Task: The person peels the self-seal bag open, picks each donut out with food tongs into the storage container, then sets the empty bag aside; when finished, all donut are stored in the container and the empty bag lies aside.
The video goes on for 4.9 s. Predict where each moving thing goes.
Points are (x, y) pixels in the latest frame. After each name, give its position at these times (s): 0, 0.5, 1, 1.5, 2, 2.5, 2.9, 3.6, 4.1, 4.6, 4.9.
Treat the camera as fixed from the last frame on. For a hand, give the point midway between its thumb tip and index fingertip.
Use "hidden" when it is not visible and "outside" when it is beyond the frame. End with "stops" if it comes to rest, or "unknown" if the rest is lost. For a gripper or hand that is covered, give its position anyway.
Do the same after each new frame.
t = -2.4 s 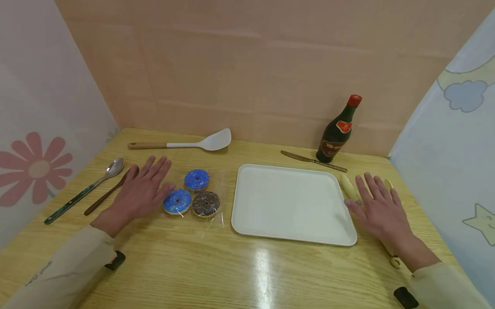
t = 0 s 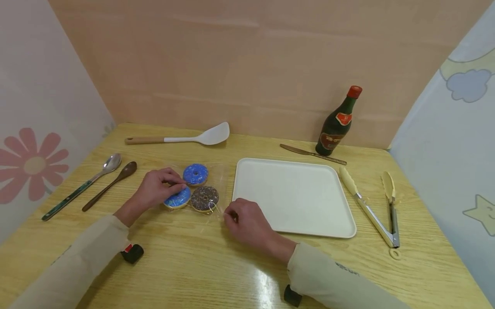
right hand: (227, 219) (237, 220) (226, 197) (230, 197) (240, 198) (231, 187) (227, 178) (231, 175) (237, 174) (243, 173) (242, 173)

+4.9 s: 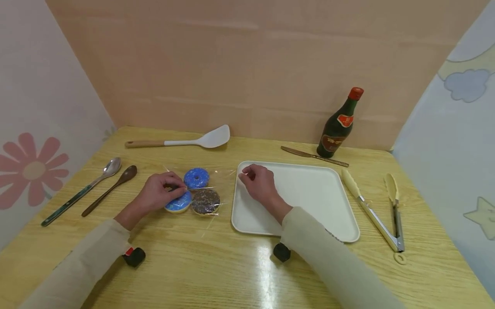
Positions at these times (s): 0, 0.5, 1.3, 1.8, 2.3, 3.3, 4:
left hand: (187, 191) (184, 188) (179, 183) stops
right hand: (243, 177) (238, 200) (237, 207) (265, 208) (344, 217) (391, 224) (392, 217)

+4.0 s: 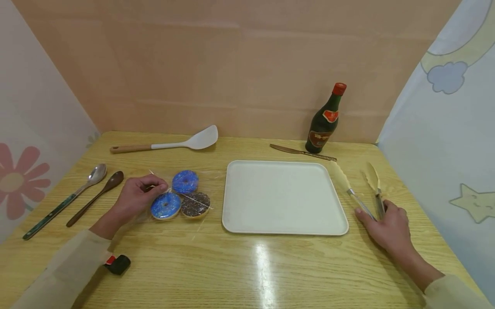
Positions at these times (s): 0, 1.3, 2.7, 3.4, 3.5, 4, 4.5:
metal tongs with cream tips: (357, 199) (267, 209) (250, 208) (246, 211) (246, 210) (243, 213) (253, 211)
right hand: (379, 208) (284, 209) (265, 201) (259, 202) (258, 202) (258, 205) (269, 205)

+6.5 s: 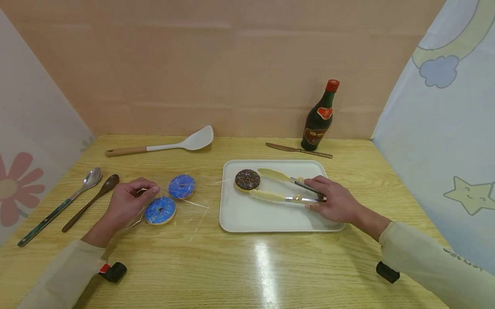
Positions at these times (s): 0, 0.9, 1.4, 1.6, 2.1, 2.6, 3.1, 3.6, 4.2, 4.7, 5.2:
dark blue frosted donut: (182, 187) (182, 187) (182, 187) (182, 187) (182, 187) (182, 187) (182, 187) (182, 188) (191, 187) (209, 193) (236, 194)
metal tongs with cream tips: (292, 199) (265, 206) (248, 209) (241, 208) (229, 210) (222, 212) (220, 213) (220, 211) (231, 210) (253, 221) (281, 227)
right hand: (310, 195) (282, 207) (265, 208) (258, 207) (246, 207) (239, 207) (236, 207) (238, 208) (250, 209) (273, 221) (302, 230)

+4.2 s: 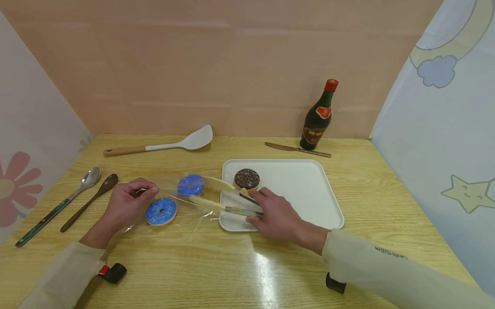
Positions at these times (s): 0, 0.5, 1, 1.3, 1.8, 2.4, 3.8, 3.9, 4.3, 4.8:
dark blue frosted donut: (191, 186) (209, 192) (236, 193) (252, 191) (272, 181) (281, 179) stops
metal tongs with cream tips: (231, 209) (253, 220) (281, 226) (295, 226) (312, 216) (316, 212) (249, 205) (243, 205) (227, 212) (219, 217)
right hand: (250, 208) (273, 220) (302, 229) (318, 230) (335, 222) (340, 217) (267, 205) (262, 204) (244, 206) (236, 209)

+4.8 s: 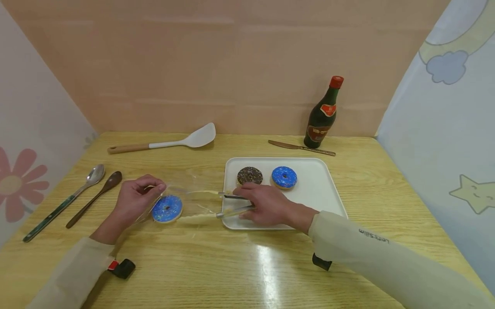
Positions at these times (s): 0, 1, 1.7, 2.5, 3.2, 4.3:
light blue sprinkled donut: (166, 209) (168, 209) (196, 193) (249, 195) (285, 187) (314, 180)
metal tongs with cream tips: (222, 215) (218, 217) (242, 212) (296, 226) (329, 228) (352, 218)
right hand: (239, 207) (235, 212) (261, 209) (317, 229) (353, 235) (378, 227)

